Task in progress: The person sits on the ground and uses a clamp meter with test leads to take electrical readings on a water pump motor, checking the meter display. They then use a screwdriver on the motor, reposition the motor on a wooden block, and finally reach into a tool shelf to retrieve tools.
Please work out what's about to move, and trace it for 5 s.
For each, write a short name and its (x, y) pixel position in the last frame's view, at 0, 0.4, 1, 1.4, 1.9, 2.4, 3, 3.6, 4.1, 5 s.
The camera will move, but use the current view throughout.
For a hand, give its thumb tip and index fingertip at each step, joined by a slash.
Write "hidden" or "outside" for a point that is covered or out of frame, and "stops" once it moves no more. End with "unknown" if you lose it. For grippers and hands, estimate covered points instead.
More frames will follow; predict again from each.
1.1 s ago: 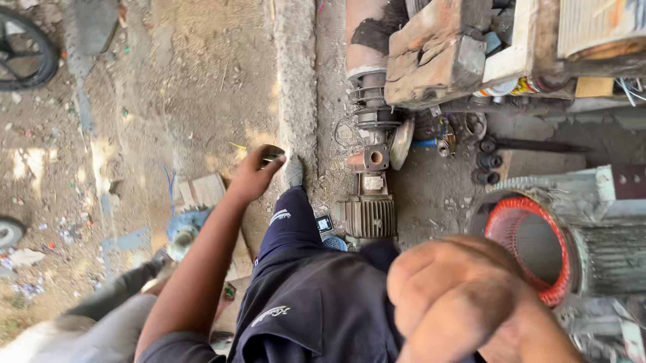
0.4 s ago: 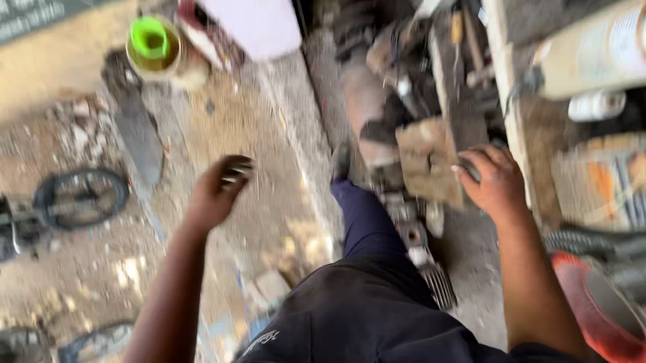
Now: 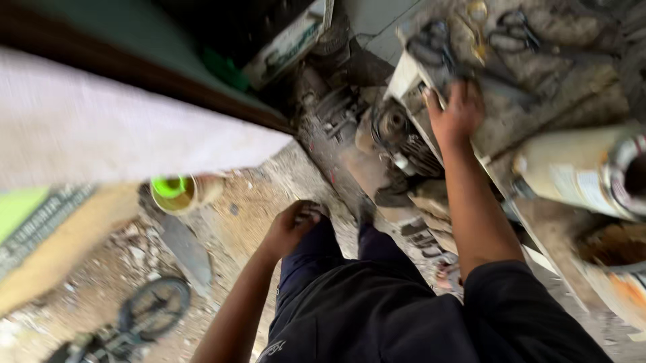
thin dark metal chisel: hidden hidden hidden hidden hidden hidden hidden hidden (572, 10) outside
left hand: (317, 219)/(317, 205) (429, 31)/outside (443, 41)/outside (445, 20)/outside (484, 15)/(485, 26) (470, 18)/(450, 36) outside/(460, 6) outside outside outside
right hand: (427, 94)/(448, 92) (416, 105)/(441, 110) (409, 96)/(430, 104) (405, 106)/(429, 109) (407, 139)/(401, 155) (390, 150)/(384, 168) (421, 3)/(431, 16) (554, 21)/(557, 24) outside/(573, 21) (478, 72)/(471, 82)

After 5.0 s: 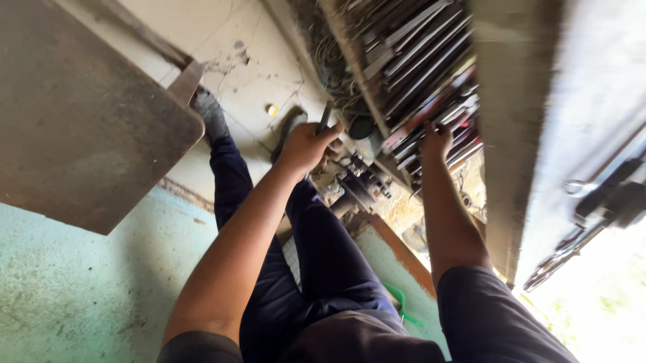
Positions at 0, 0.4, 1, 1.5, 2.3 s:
silver double-ended ring spanner: (612, 161) (612, 161) (605, 81) (531, 286) (205, 215)
long steel wrench handle: hidden hidden (240, 249) (286, 276) (238, 172)
thin dark metal chisel: (318, 136) (350, 182) (212, 250) (279, 261) (197, 154)
left hand: (341, 124)/(340, 136) (376, 155)/(379, 147) (244, 223)/(240, 196) (319, 240)/(302, 208) (238, 124)/(211, 59)
right hand: (427, 109)/(434, 115) (381, 192)/(390, 177) (558, 30)/(613, 14) (441, 217)/(448, 185) (249, 182)/(258, 111)

